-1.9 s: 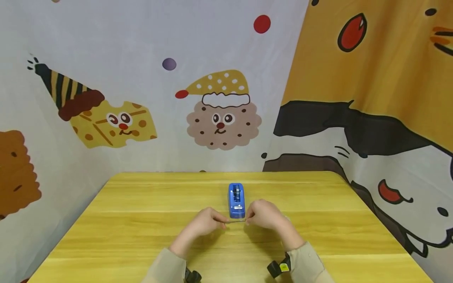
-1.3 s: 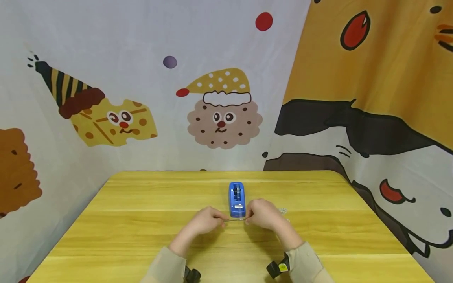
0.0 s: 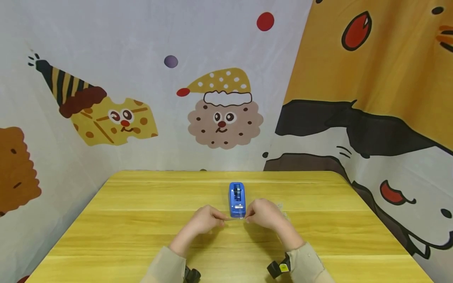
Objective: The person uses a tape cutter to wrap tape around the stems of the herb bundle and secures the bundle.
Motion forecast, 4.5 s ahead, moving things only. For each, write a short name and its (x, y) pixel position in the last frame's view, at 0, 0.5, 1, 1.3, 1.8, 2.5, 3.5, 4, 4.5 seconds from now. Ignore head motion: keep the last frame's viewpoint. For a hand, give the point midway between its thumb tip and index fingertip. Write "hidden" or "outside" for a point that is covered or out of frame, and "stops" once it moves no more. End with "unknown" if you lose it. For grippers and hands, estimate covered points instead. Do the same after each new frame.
left hand: (227, 223) (225, 219) (225, 222) (224, 220) (224, 219) (223, 218) (223, 219) (225, 216) (230, 195)

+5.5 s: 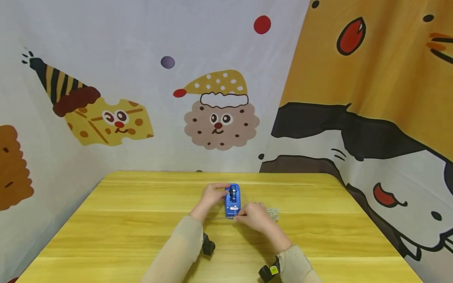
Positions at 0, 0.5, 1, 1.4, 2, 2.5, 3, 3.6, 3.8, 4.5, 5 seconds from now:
left hand: (230, 190) (230, 190) (230, 190) (230, 189) (229, 190) (221, 207) (215, 215) (212, 214) stops
right hand: (236, 222) (235, 222) (236, 222) (236, 222) (236, 227) (239, 222) (240, 218) (243, 212) stops

